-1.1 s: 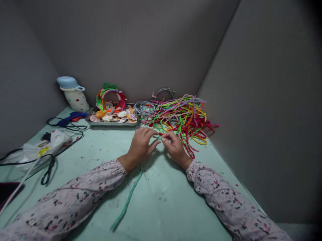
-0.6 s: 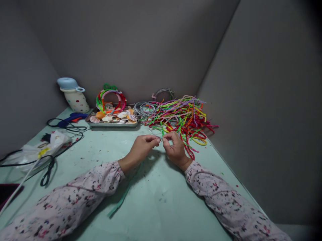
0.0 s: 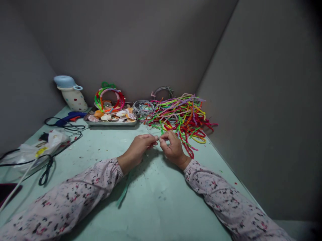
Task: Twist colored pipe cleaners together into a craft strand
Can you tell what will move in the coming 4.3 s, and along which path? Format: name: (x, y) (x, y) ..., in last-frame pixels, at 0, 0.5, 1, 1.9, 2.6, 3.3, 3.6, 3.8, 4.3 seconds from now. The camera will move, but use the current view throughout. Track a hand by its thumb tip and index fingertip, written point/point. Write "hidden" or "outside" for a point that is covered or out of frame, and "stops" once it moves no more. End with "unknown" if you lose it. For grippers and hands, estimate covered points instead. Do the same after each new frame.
mint green twisted pipe cleaner strand: (130, 178) (129, 177) (131, 137) (136, 134) stops

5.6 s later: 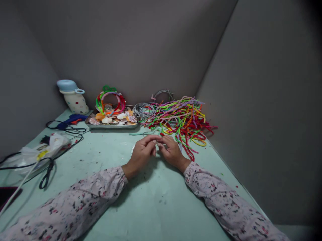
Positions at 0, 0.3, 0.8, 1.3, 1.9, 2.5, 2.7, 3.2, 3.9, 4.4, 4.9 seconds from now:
mint green twisted pipe cleaner strand: (150, 132) (155, 136) (136, 161) (144, 112) (145, 121) (144, 121) (140, 123) (141, 123) (132, 134) (133, 149) (134, 156)
left hand: (157, 140)/(161, 138) (153, 137)/(155, 137) (154, 139)/(153, 127) (155, 142)/(156, 141) (155, 144)/(157, 144) (156, 144)/(157, 145) (156, 144)/(157, 145) (156, 143)/(157, 143) stops
right hand: (159, 144)/(156, 143) (158, 147)/(155, 147) (159, 145)/(156, 144) (160, 143)/(159, 141) (161, 144)/(160, 143) (160, 144)/(160, 143) (161, 144)/(160, 143) (161, 143)/(161, 141) stops

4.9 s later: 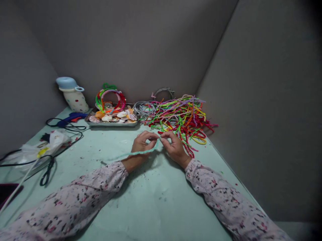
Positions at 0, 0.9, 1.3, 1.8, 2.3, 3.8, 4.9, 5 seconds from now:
mint green twisted pipe cleaner strand: (135, 154) (134, 154) (134, 156) (136, 160) (132, 164) (131, 173) stops

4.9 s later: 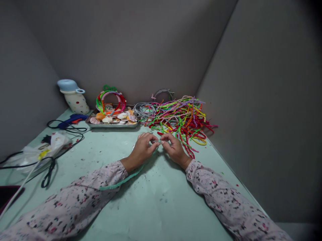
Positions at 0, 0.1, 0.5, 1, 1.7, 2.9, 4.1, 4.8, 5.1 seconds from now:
mint green twisted pipe cleaner strand: (131, 177) (131, 176) (132, 176) (130, 177) (126, 182) (127, 184) (157, 141) (138, 138) (137, 138)

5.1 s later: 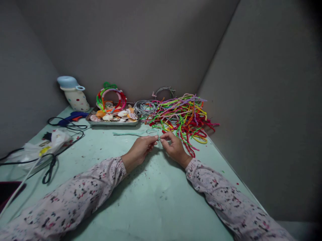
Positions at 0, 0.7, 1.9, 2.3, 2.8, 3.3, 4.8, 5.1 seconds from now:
mint green twisted pipe cleaner strand: (138, 135) (139, 136) (138, 135) (139, 134) (140, 135) (140, 134) (146, 125) (146, 126)
left hand: (159, 136)/(156, 142) (159, 137)/(156, 141) (157, 136)/(156, 140) (157, 136)/(156, 140) (157, 136)/(156, 140) (153, 134)/(155, 135) (157, 141)/(160, 140) (158, 141)/(161, 140)

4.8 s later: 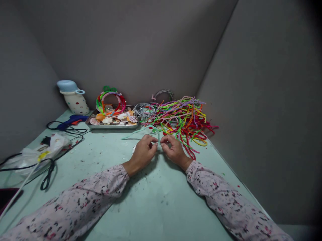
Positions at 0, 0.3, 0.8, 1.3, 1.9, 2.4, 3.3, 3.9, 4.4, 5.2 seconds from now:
mint green twisted pipe cleaner strand: (146, 128) (146, 130) (145, 131) (142, 140) (143, 143) (142, 144) (140, 145) (140, 147) (140, 150) (143, 140)
right hand: (163, 145)/(161, 144) (164, 144)/(163, 144) (164, 144)/(163, 143) (164, 143)/(163, 142) (164, 143)/(162, 142) (164, 143)/(163, 142) (164, 142)/(162, 142) (163, 141)/(159, 139) stops

